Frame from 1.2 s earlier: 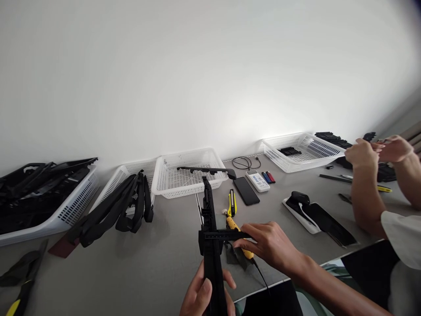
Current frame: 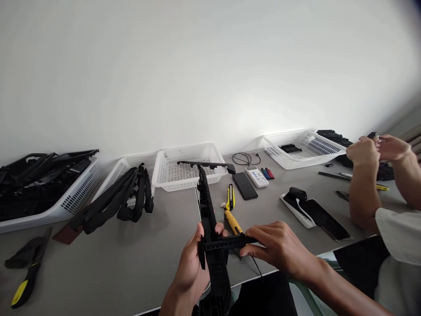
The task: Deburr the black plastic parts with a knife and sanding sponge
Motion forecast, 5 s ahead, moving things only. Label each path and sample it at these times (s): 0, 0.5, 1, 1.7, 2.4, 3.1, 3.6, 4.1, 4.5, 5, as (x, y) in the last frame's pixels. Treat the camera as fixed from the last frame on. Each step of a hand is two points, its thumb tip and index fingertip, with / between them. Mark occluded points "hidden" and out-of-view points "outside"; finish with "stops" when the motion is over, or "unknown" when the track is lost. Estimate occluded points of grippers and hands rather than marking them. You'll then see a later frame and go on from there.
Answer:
long black plastic part: (212, 246) (212, 245) (208, 245) (209, 244) (209, 243) (209, 243) (170, 240) (180, 240) (176, 241) (181, 240)
black caliper: (230, 242) (231, 239) (229, 241) (231, 239) (231, 239) (231, 239) (221, 257) (213, 240) (211, 237) (203, 231)
left hand: (200, 220)/(218, 233) (201, 217)/(218, 230) (199, 215)/(214, 226) (200, 215)/(214, 226) (199, 214)/(214, 226) (199, 213)/(214, 225) (175, 252)/(177, 258) (177, 255)/(183, 246) (184, 247)/(184, 248) (182, 246)/(186, 247)
right hand: (241, 251)/(252, 246) (239, 247)/(256, 244) (241, 249)/(252, 245) (242, 244)/(255, 244) (242, 245)/(255, 244) (241, 246)/(254, 245) (222, 265)/(232, 278) (216, 249)/(216, 247) (214, 249)/(210, 237) (209, 260)/(201, 239)

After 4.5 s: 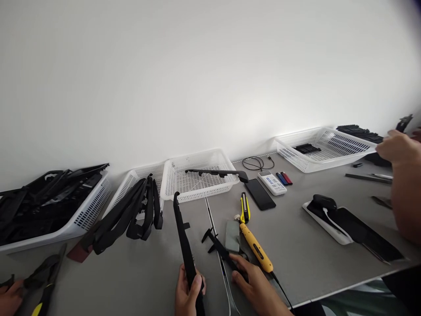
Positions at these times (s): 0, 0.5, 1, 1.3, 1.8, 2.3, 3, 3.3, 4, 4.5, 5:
long black plastic part: (188, 261) (193, 259) (218, 262) (223, 266) (215, 265) (193, 266) (202, 266) (201, 266) (203, 263) (199, 245) (204, 239)
black caliper: (226, 255) (216, 249) (220, 257) stops
yellow and black utility knife: (245, 207) (245, 207) (245, 207) (245, 207) (245, 207) (245, 207) (256, 203) (270, 220) (224, 229) (215, 214) (223, 219)
left hand: (197, 269)/(197, 268) (195, 268)/(199, 267) (216, 279)/(220, 280) (219, 280)/(222, 293) (214, 276)/(214, 291) (190, 268)/(195, 253) (200, 267)/(208, 262) (203, 266)/(209, 262) (203, 266)/(207, 259) (199, 227)/(204, 222) (203, 230)/(204, 240)
right hand: (231, 270)/(226, 254) (226, 283)/(216, 258) (227, 283)/(219, 270) (231, 281)/(221, 280) (256, 257)/(250, 244) (252, 245)/(245, 236) (255, 211)/(253, 217) (273, 225)/(258, 227) (226, 229)/(238, 234) (220, 217)/(230, 218) (226, 223)/(230, 223)

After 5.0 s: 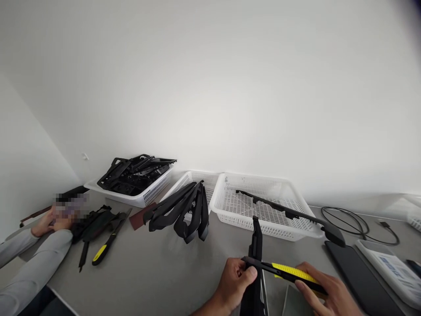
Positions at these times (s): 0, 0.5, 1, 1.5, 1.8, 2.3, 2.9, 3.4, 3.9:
long black plastic part: (254, 283) (251, 299) (248, 299) (252, 294) (250, 297) (250, 299) (249, 298) (249, 299) (253, 301)
yellow and black utility knife: (286, 272) (284, 275) (283, 267) (296, 255) (300, 257) (303, 258) (306, 256) (303, 261) (304, 257)
left hand: (256, 268)/(250, 283) (256, 271)/(248, 283) (257, 271)/(246, 283) (259, 270)/(249, 289) (259, 271)/(249, 290) (258, 270)/(247, 288) (259, 271)/(247, 289) (259, 272)/(250, 290) (262, 276)/(247, 284)
right hand: (291, 281)/(294, 286) (289, 280)/(292, 283) (291, 274)/(295, 279) (301, 262)/(302, 266) (306, 262)/(306, 262) (308, 263)/(308, 263) (310, 261)/(311, 263) (308, 266)/(309, 267) (308, 261)/(310, 260)

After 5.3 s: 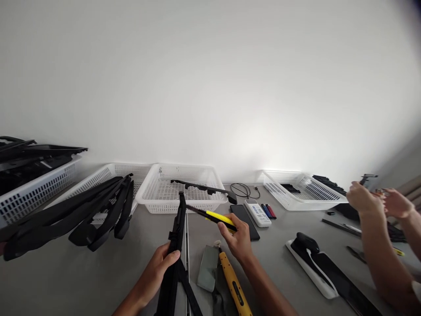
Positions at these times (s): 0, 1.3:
long black plastic part: (172, 262) (170, 274)
left hand: (181, 248)/(177, 255) (184, 250)/(170, 269)

